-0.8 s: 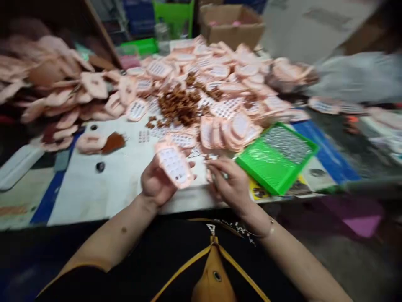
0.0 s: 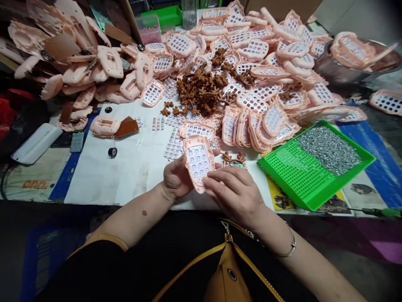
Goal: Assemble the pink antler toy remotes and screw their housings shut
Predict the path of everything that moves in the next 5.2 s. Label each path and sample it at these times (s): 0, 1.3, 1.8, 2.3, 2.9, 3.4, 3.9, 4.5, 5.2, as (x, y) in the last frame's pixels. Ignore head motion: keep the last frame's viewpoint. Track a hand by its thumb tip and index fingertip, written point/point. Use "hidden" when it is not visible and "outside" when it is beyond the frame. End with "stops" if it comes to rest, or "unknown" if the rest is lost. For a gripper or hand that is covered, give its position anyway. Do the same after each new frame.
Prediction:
pink front shell with white keypad: (199, 163) (202, 176) (224, 190) (284, 185) (248, 166) (241, 163) (247, 164) (227, 172) (223, 173)
pink back shell with antlers and circuit board: (234, 166) (234, 166) (234, 166) (234, 166) (227, 176) (214, 170) (209, 180) (199, 172) (206, 174)
right hand: (209, 189)/(204, 181) (227, 168)/(188, 178) (256, 180)/(199, 184) (310, 209)/(258, 173) (261, 171)/(251, 151) (250, 170)/(240, 151) (258, 180)/(241, 157) (232, 182)/(223, 161) (230, 184)/(220, 160)

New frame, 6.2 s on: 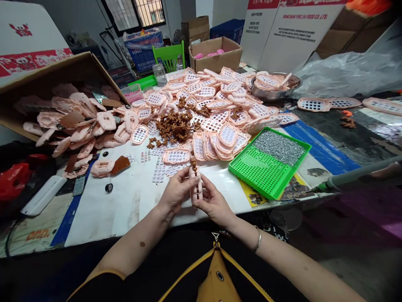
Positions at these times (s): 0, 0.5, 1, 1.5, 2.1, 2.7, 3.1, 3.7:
pink front shell with white keypad: (200, 188) (201, 187) (203, 188) (202, 193) (200, 190) (202, 184) (212, 177) (212, 177)
pink back shell with antlers and circuit board: (193, 188) (195, 187) (197, 188) (199, 191) (198, 189) (202, 187) (212, 179) (212, 177)
left hand: (202, 178)/(198, 169) (202, 179)/(199, 167) (203, 183)/(201, 168) (200, 182)/(199, 171) (201, 183)/(204, 175) (206, 188)/(204, 177) (210, 182)/(210, 170) (214, 190)/(207, 184)
right hand: (192, 203)/(196, 173) (193, 205)/(195, 174) (197, 206)/(197, 175) (205, 204)/(192, 194) (201, 200)/(199, 183) (208, 193)/(203, 180) (213, 185)/(210, 177) (219, 177)/(211, 172)

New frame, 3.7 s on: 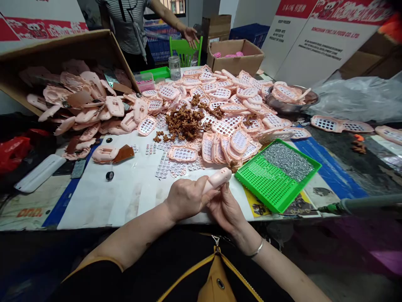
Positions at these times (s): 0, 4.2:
pink front shell with white keypad: (216, 180) (198, 182)
pink back shell with antlers and circuit board: (215, 180) (198, 180)
right hand: (223, 181)/(215, 174) (188, 200)/(184, 190)

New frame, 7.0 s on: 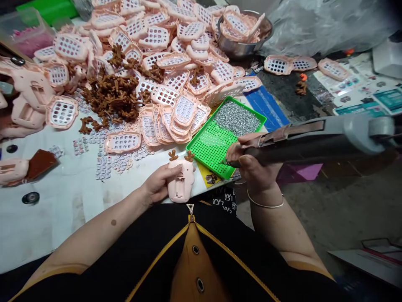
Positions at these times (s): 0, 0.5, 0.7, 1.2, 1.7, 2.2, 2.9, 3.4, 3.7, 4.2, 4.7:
grey electric screwdriver: (311, 143) (298, 148) (291, 135) (271, 137) (262, 128) (205, 132) (241, 129) (301, 132) (281, 119) (284, 154) (272, 182)
right hand: (240, 158)/(238, 141) (283, 151)/(264, 132) (260, 138)/(241, 126) (245, 145)/(219, 131) (205, 145)/(201, 131) (164, 146)/(177, 153) (180, 156)/(184, 156) unknown

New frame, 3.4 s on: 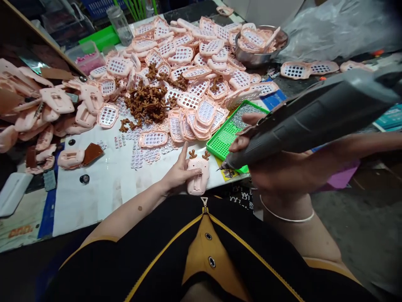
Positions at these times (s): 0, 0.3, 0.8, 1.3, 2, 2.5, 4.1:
grey electric screwdriver: (311, 120) (292, 112) (295, 140) (281, 158) (276, 157) (277, 164) (296, 141)
left hand: (203, 171)/(189, 145) (204, 171)/(203, 163) (203, 167)/(205, 162) (205, 167)/(207, 163) (205, 167)/(207, 164) (205, 171)/(207, 166) (211, 169)/(208, 170)
right hand: outside/(258, 122) (323, 126)/(271, 113) (253, 157)/(244, 136) (240, 174)/(230, 150) (216, 168)/(217, 157) (216, 177)/(212, 166) (275, 151)/(251, 141)

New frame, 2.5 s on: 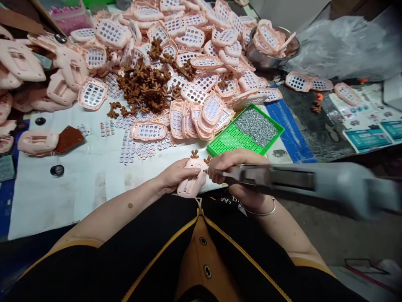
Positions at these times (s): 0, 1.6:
grey electric screwdriver: (301, 182) (327, 161)
right hand: (227, 186)/(219, 172) (300, 168)/(270, 151)

